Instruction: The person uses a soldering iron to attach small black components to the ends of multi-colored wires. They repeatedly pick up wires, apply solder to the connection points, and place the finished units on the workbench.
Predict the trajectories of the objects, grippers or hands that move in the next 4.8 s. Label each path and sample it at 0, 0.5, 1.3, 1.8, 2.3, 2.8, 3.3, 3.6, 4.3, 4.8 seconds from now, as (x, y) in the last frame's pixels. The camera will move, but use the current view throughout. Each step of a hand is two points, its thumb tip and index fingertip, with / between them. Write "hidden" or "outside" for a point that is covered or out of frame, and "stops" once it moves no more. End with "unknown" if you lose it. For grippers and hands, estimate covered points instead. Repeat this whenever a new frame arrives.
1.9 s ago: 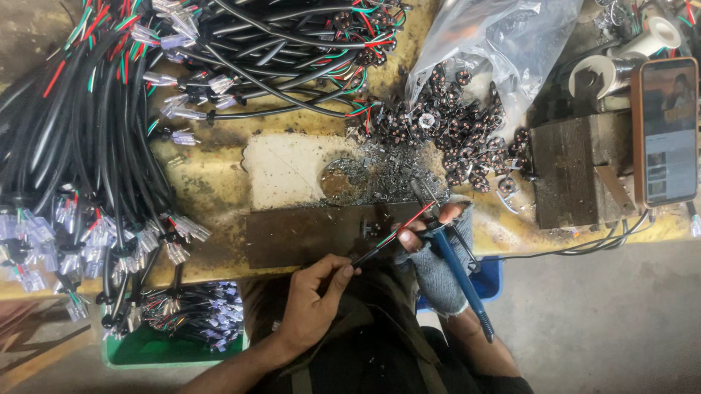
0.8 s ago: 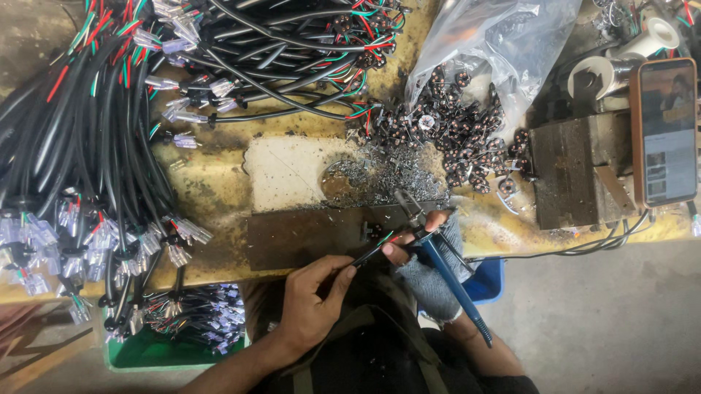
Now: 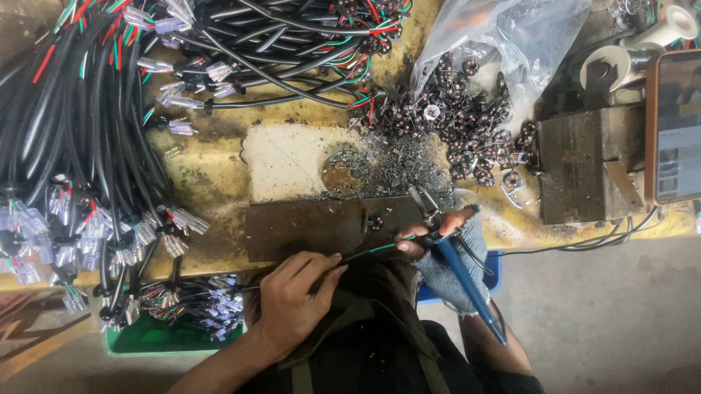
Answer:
blue soldering iron: (453, 259) (436, 290) (431, 268) (437, 259) (436, 257) (430, 261) (414, 270) (411, 267) (416, 310) (420, 312)
black cable with colored wires: (342, 260) (345, 256) (344, 260) (341, 255) (334, 253) (342, 259) (310, 214) (307, 210) (339, 246) (342, 246)
left hand: (343, 267)/(338, 253) (367, 247)/(367, 246) (371, 252)/(367, 243) (377, 258)/(371, 252) (368, 250)/(366, 242) (363, 249)/(362, 240) (331, 201)/(316, 209) (332, 205)/(319, 208) (362, 238)/(355, 235) (363, 239)/(355, 235)
right hand: (403, 247)/(438, 231) (426, 259)/(390, 244) (389, 254)/(413, 241) (386, 260)/(406, 235) (383, 244)/(416, 222) (383, 247)/(412, 225) (375, 251)/(395, 239) (383, 248)/(398, 231) (395, 262)/(400, 257) (393, 275)/(401, 272)

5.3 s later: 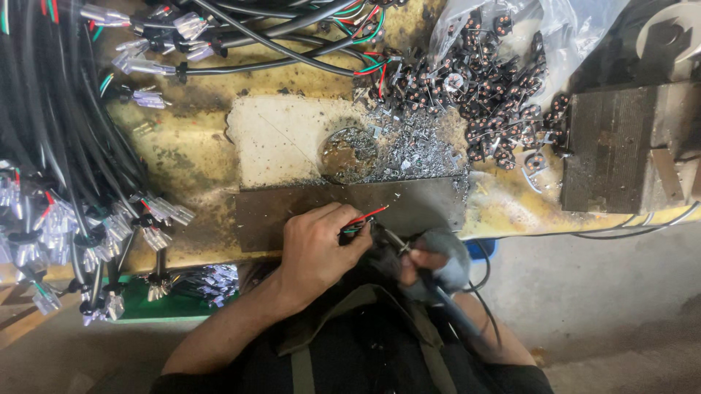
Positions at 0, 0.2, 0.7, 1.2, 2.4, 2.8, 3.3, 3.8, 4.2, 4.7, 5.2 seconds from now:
blue soldering iron: (436, 290) (438, 285) (436, 284) (434, 272) (408, 250) (413, 246) (406, 249) (410, 251) (411, 248) (410, 247) (405, 248)
black cable with colored wires: (346, 232) (345, 232) (345, 231) (345, 230) (324, 229) (325, 231) (327, 228) (324, 234) (335, 240) (324, 244) (328, 235)
left hand: (368, 227)/(358, 223) (368, 227)/(358, 223) (368, 227)/(358, 223) (368, 225)/(355, 225) (352, 221)/(347, 213) (357, 217)/(352, 207) (356, 212)/(349, 209) (351, 224)/(346, 219) (355, 224)/(350, 218) (349, 234)/(346, 227) (349, 221)/(342, 221)
right hand: (420, 248)/(425, 250) (415, 243)/(415, 248) (408, 246)/(408, 256) (406, 243)/(427, 234) (364, 217)/(387, 212) (359, 227)/(376, 213) (353, 223)/(368, 216) (366, 221)/(389, 213) (362, 222)/(388, 215) (362, 220)/(391, 205) (360, 217)/(386, 208)

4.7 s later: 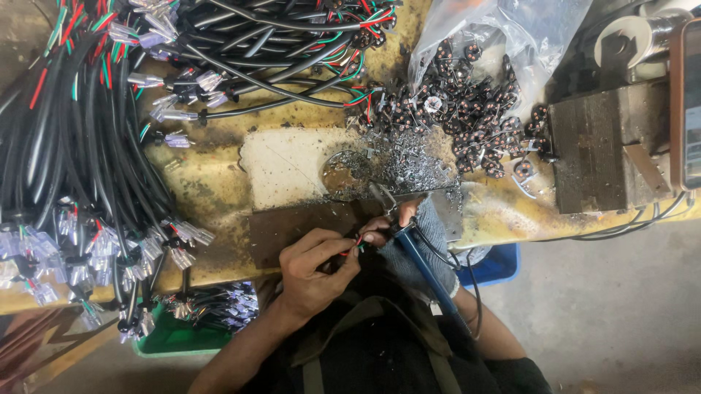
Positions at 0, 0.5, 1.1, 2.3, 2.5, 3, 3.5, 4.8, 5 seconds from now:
blue soldering iron: (416, 260) (411, 262) (412, 267) (400, 273) (401, 274) (416, 304) (428, 294) stops
black cable with colored wires: (333, 262) (335, 251) (316, 213) (337, 251) stops
left hand: (354, 250)/(351, 242) (353, 237)/(347, 238) (334, 202)/(319, 207) (348, 241)/(342, 240) (349, 245)/(341, 241) (355, 243)/(345, 245) stops
right hand: (369, 238)/(396, 222) (367, 235)/(390, 224) (365, 242)/(389, 235) (389, 226)/(380, 239) (388, 225)/(379, 236) (391, 268)/(394, 269) (396, 274)/(400, 265) (393, 262)/(400, 254) (395, 267)/(400, 259)

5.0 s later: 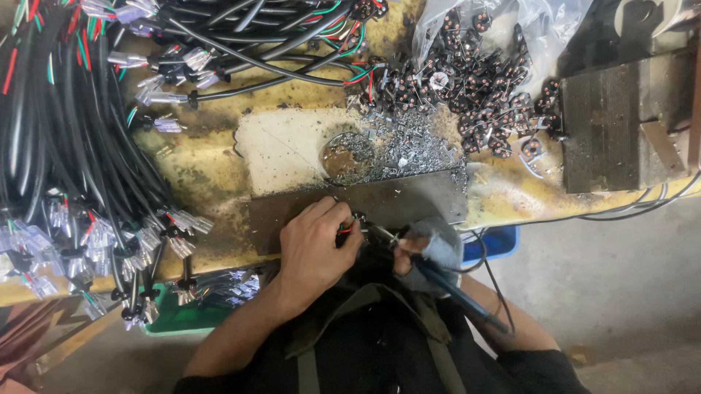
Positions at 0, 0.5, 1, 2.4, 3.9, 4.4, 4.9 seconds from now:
blue soldering iron: (436, 276) (441, 273) (465, 251) (445, 248) (421, 237) (419, 233) (414, 229)
black cable with colored wires: (342, 234) (342, 234) (343, 235) (345, 237) (356, 226) (355, 221) (333, 239)
left hand: (357, 224)/(345, 224) (358, 225)/(344, 227) (358, 225)/(345, 225) (359, 223)/(347, 225) (366, 217)/(355, 215) (364, 214)/(353, 212) (353, 249)/(339, 215)
right hand: (398, 248)/(404, 241) (403, 248)/(410, 243) (421, 235)/(426, 223) (441, 218)/(421, 193) (382, 210)/(409, 196) (380, 210)/(407, 193) (379, 209)/(406, 189)

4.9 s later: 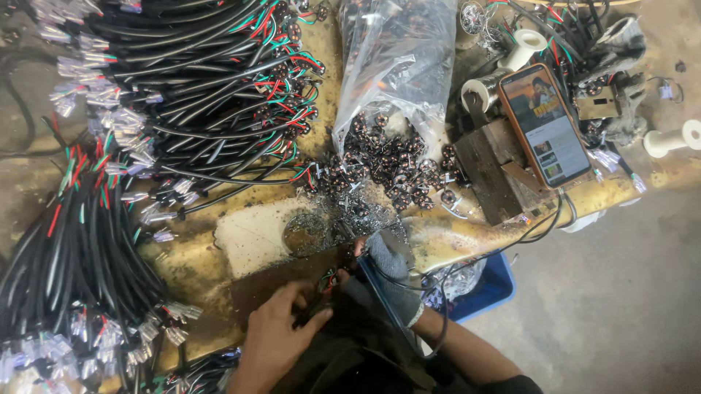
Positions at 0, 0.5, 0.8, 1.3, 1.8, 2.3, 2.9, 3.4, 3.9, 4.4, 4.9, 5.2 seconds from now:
blue soldering iron: (375, 285) (377, 280) (376, 286) (382, 287) (404, 280) (394, 281) (383, 282) (392, 283) (390, 284) (383, 294) (394, 302) (395, 331)
black cable with colored wires: hidden hidden (138, 263) (131, 283) (312, 309) (307, 288) (320, 278) (311, 289) (310, 300) (288, 270) (306, 297) (311, 296)
left hand: (326, 313)/(311, 285) (154, 280)/(132, 279) (167, 286)/(136, 269) (141, 293)/(121, 286) (326, 310)/(321, 309) (321, 272)/(315, 266) (322, 277)/(320, 264) (331, 278)/(332, 276) (330, 283)/(324, 276) (303, 257)/(292, 264) (326, 284)/(321, 279) (327, 284)/(320, 279)
right hand: (343, 273)/(359, 252) (340, 272)/(357, 253) (337, 268)/(357, 252) (342, 280)/(350, 267) (355, 267)/(375, 250) (343, 266)/(364, 248) (341, 275)/(363, 253) (347, 282)/(367, 253) (345, 276)/(360, 261) (364, 265)/(364, 265) (362, 288)/(371, 268) (361, 308)/(365, 303)

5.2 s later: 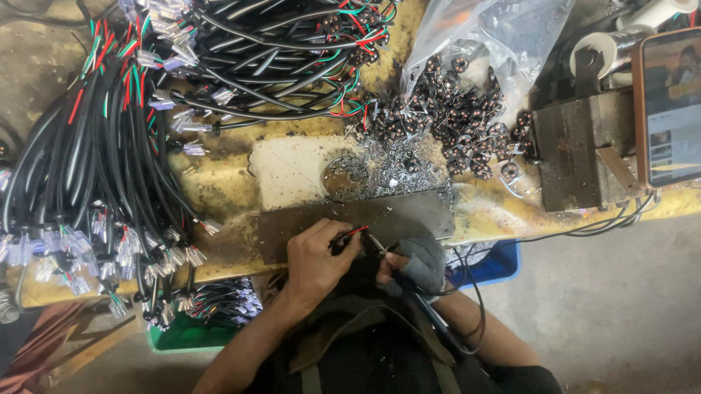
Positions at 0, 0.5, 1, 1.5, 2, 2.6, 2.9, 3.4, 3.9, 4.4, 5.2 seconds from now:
blue soldering iron: (414, 293) (422, 295) (433, 285) (419, 295) (425, 265) (410, 261) (403, 257) (408, 250) (406, 251) (407, 254) (393, 261)
black cable with colored wires: (337, 243) (341, 241) (341, 240) (340, 239) (341, 239) (341, 237) (332, 243) (336, 244) (341, 246) (327, 212) (326, 244)
left hand: (356, 235)/(350, 228) (359, 233)/(352, 226) (360, 233)/(351, 227) (360, 232)/(351, 228) (359, 233)/(351, 232) (359, 234)/(347, 229) (359, 239)/(356, 220) (356, 235)/(352, 227) (355, 235)/(353, 227) (343, 205)/(331, 208) (351, 240)/(345, 236)
right hand: (383, 264)/(389, 261) (390, 262)/(394, 256) (400, 259)/(401, 261) (391, 264)/(397, 254) (393, 248)/(403, 234) (365, 237)/(383, 230) (381, 227)/(385, 225) (368, 227)/(380, 222) (366, 226)/(378, 221) (368, 227)/(390, 218) (379, 226)/(373, 226)

